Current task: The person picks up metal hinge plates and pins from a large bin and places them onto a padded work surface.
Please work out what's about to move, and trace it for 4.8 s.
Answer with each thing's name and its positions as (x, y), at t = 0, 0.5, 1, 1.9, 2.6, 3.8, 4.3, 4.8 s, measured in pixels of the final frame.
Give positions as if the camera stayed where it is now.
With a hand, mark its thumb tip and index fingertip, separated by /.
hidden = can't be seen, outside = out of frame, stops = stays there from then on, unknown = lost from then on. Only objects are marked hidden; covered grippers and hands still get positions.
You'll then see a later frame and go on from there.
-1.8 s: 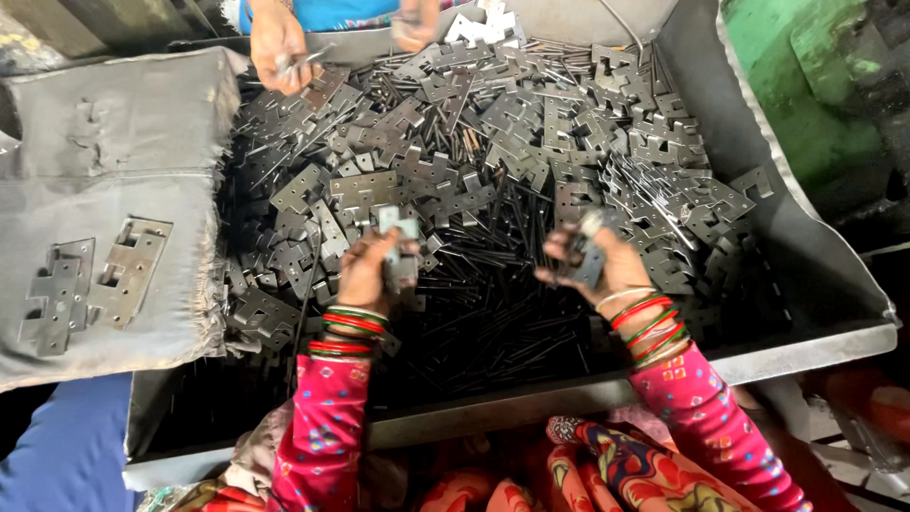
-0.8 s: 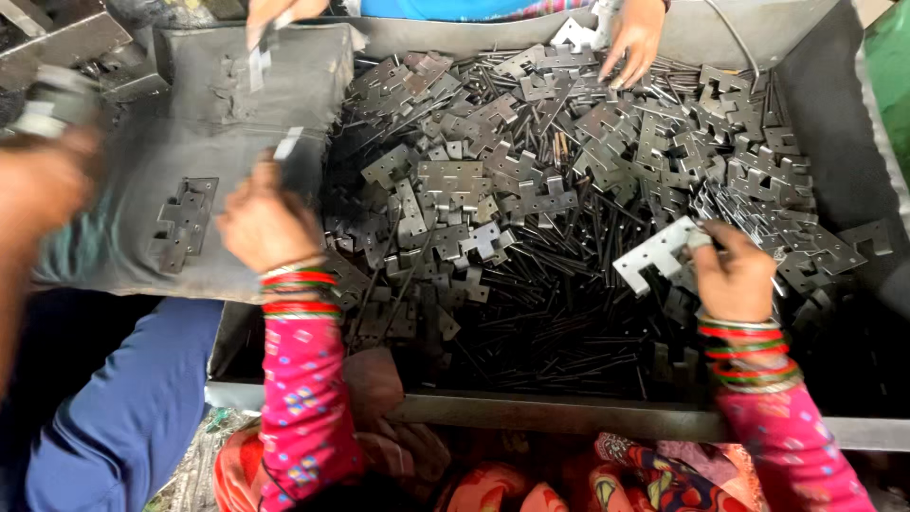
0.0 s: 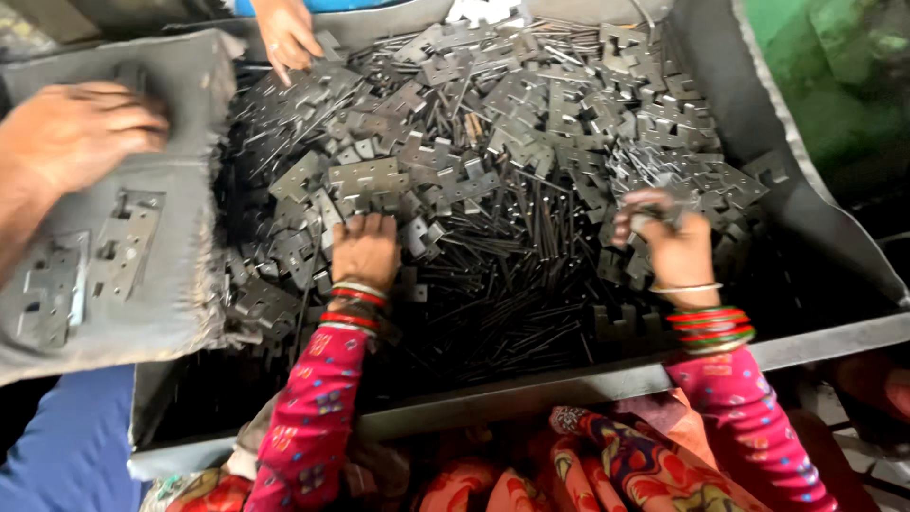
steel hinge plate: (657, 216) (610, 215) (542, 265) (108, 213) hidden hidden hidden hidden
steel hinge plate: hidden (394, 233) (486, 256) (100, 209) hidden hidden hidden hidden
left hand: (393, 246)/(387, 232) (362, 237)/(358, 205) (499, 285)/(484, 247) (107, 198)/(96, 179) (417, 256)/(411, 236) (277, 383)/(294, 376) outside outside
right hand: (646, 216)/(639, 196) (602, 224)/(602, 208) (540, 257)/(527, 249) (624, 299)/(636, 269) (572, 255)/(570, 248) (654, 289)/(632, 294) (525, 169)/(454, 239) unknown

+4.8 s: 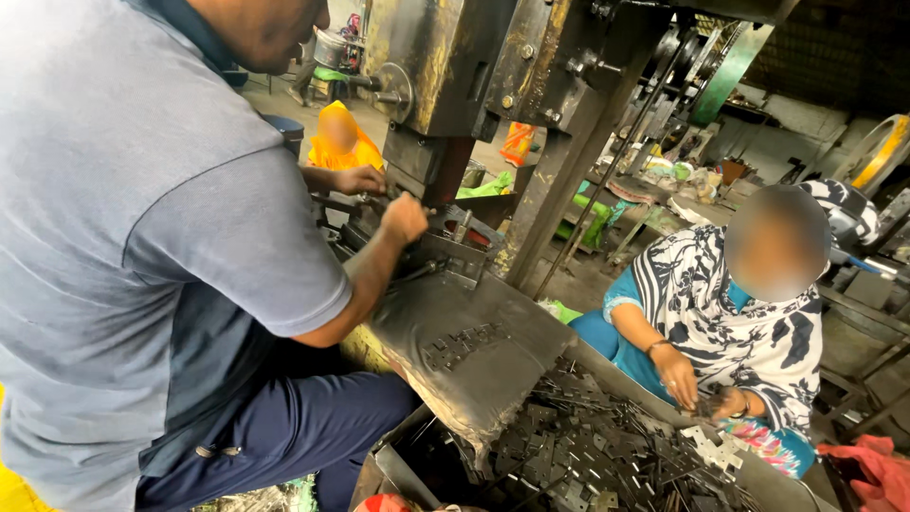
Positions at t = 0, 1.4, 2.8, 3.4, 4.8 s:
steel hinge plate: hidden outside outside (642, 494) (501, 317)
steel hinge plate: hidden hidden (586, 418) (641, 482) (506, 324)
left hand: (429, 216)/(421, 214) (591, 354)/(585, 330) (597, 383)/(604, 395) (644, 478)/(658, 457) (591, 446)/(584, 432)
right hand: (822, 422)/(772, 436) outside (734, 504)/(718, 499) outside (675, 511)/(679, 503)

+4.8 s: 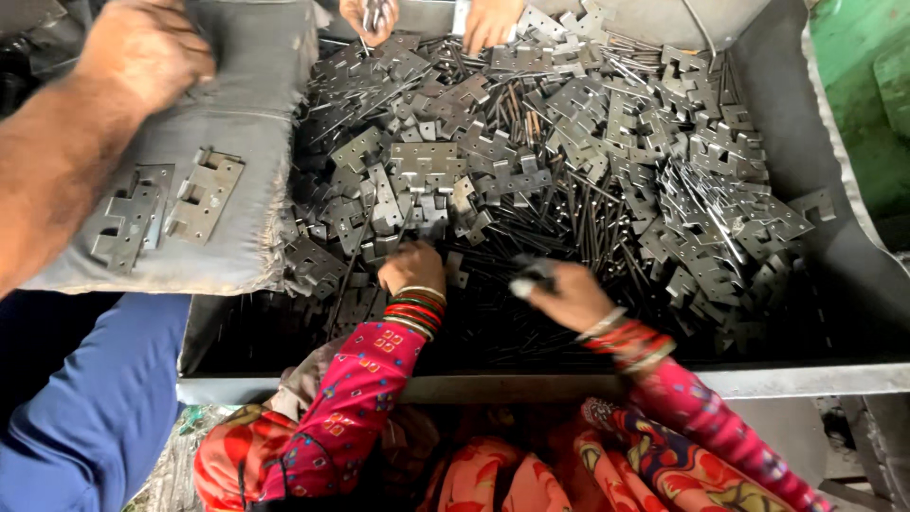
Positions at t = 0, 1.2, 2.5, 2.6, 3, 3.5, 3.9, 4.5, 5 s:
steel hinge plate: (537, 273) (587, 278) (538, 269) (521, 267) (270, 147) (215, 180) (215, 180) hidden hidden
steel hinge plate: hidden (493, 240) (532, 260) (511, 260) (271, 135) (231, 183) (231, 183) hidden hidden
steel hinge plate: hidden hidden hidden hidden hidden (630, 261) (631, 291) (580, 287) (559, 288)
steel hinge plate: hidden hidden hidden hidden hidden hidden hidden (465, 303) (530, 266)
left hand: (424, 261)/(411, 250) (472, 264)/(472, 245) (494, 299)/(499, 264) (475, 287)/(485, 259) (267, 200)/(249, 153) (444, 254)/(433, 233) (461, 300)/(442, 263) (452, 318)/(442, 284) (503, 293)/(503, 277)
right hand: (521, 291)/(526, 273) (566, 267)/(543, 257) (537, 293)/(532, 263) (567, 298)/(568, 269) (662, 300)/(690, 284) (681, 276)/(675, 250) (623, 290)/(599, 278) (548, 304)/(548, 293) (552, 282)/(534, 271)

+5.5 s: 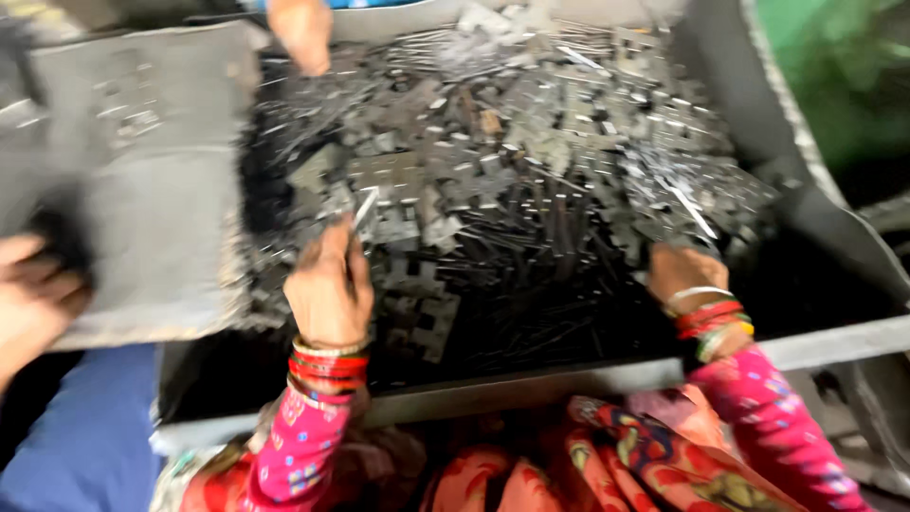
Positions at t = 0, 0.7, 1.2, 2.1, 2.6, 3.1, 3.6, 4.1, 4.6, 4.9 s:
steel hinge plate: (363, 216) (126, 240) (126, 240) (126, 240) (126, 240) (126, 240) hidden hidden hidden hidden
steel hinge plate: (364, 210) (144, 241) (144, 241) (144, 241) (144, 241) (144, 241) hidden hidden hidden hidden
steel hinge plate: hidden (636, 229) (564, 245) (534, 251) (588, 232) (313, 217) (155, 210) (96, 210) hidden hidden
steel hinge plate: hidden hidden (405, 281) (393, 254) (409, 254) (315, 202) (164, 208) (104, 210) hidden hidden
steel hinge plate: hidden hidden hidden hidden hidden hidden (605, 183) (637, 236) (482, 286) (500, 275)
left hand: (352, 246)/(349, 221) (402, 263)/(374, 272) (431, 320)/(419, 319) (375, 247)/(391, 250) (397, 254)/(405, 246) (299, 256)/(292, 221) (154, 212)/(125, 198) (415, 286)/(415, 274) (414, 266)/(400, 266) (396, 267)/(383, 237)
right hand: (656, 270)/(663, 264) (682, 249)/(675, 236) (555, 246)/(543, 241) (541, 252)/(534, 236) (605, 204)/(584, 206) (533, 248)/(550, 216) (597, 201)/(609, 187) (745, 206)/(655, 200) (488, 287)/(495, 282) (502, 294)/(510, 277)

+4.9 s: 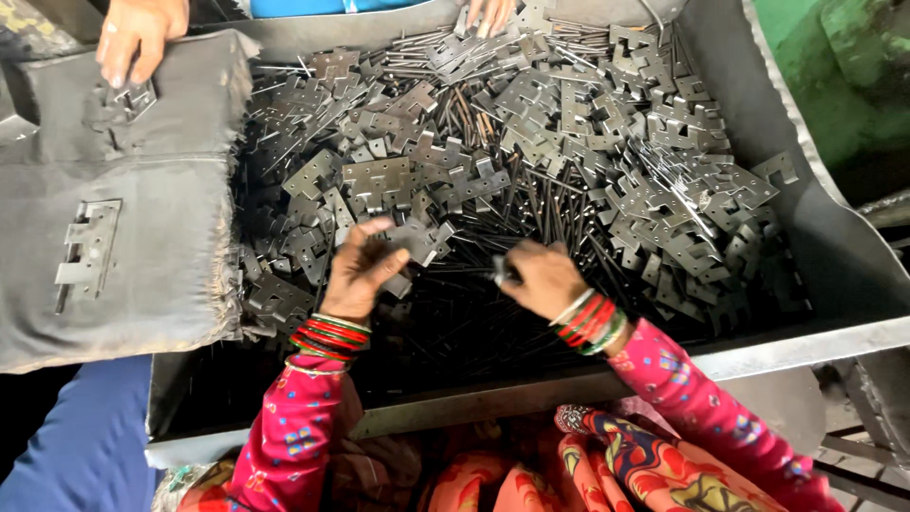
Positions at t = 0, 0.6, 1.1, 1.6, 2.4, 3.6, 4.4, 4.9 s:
bent metal rods: (336, 296) (336, 296) (336, 296) hidden hidden hidden hidden (395, 231)
steel hinge plate: (505, 269) (498, 304) (130, 218) (123, 236) (123, 236) (123, 236) hidden hidden
steel hinge plate: (417, 242) (491, 304) (133, 209) (143, 238) (143, 238) (143, 238) hidden hidden
steel hinge plate: hidden hidden hidden (600, 221) (465, 281) (403, 226) (134, 211) hidden
steel hinge plate: hidden hidden hidden hidden (410, 271) (404, 215) (151, 209) hidden
left hand: (403, 258)/(391, 229) (503, 321)/(488, 277) (137, 264)/(126, 232) (376, 274)/(380, 269) (399, 268)/(391, 248) (378, 250)/(390, 230) (407, 303)/(384, 272) (391, 251)/(383, 246)
right hand: (506, 289)/(515, 272) (497, 285)/(485, 278) (619, 226)/(634, 211) (663, 217)/(651, 220) (468, 299)/(455, 285) (515, 295)/(499, 265) (512, 319)/(503, 311) (496, 329)/(488, 317)

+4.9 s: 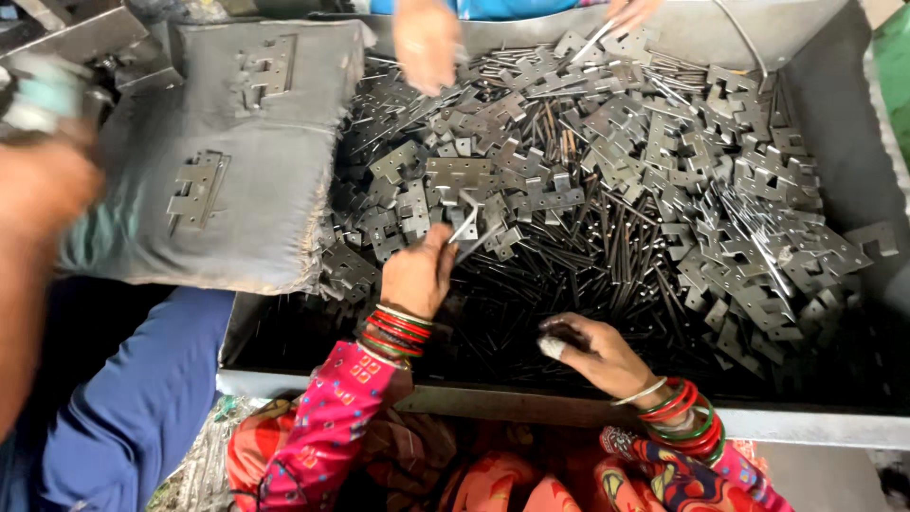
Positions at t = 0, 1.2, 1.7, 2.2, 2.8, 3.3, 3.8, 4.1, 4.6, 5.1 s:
bent metal rods: (462, 235) (450, 291) (536, 224) (534, 241) (732, 222) (602, 297) (733, 317) (679, 302) (516, 232) (371, 247)
left hand: (453, 253)/(446, 247) (335, 319)/(310, 300) (405, 312)/(410, 304) (516, 292)/(522, 282) (698, 244)/(689, 222) (519, 310)/(565, 276) (658, 310)/(706, 285) (596, 313)/(637, 283) (474, 295)/(474, 252) (393, 313)/(356, 287)
right hand: (547, 346)/(538, 332) (527, 288)/(493, 264) (542, 310)/(536, 305) (604, 402)/(620, 381) (611, 402)/(635, 388) (634, 397)/(655, 383) (639, 400)/(659, 394) (660, 403)/(679, 391) (654, 399)/(670, 380) (524, 348)/(540, 328)

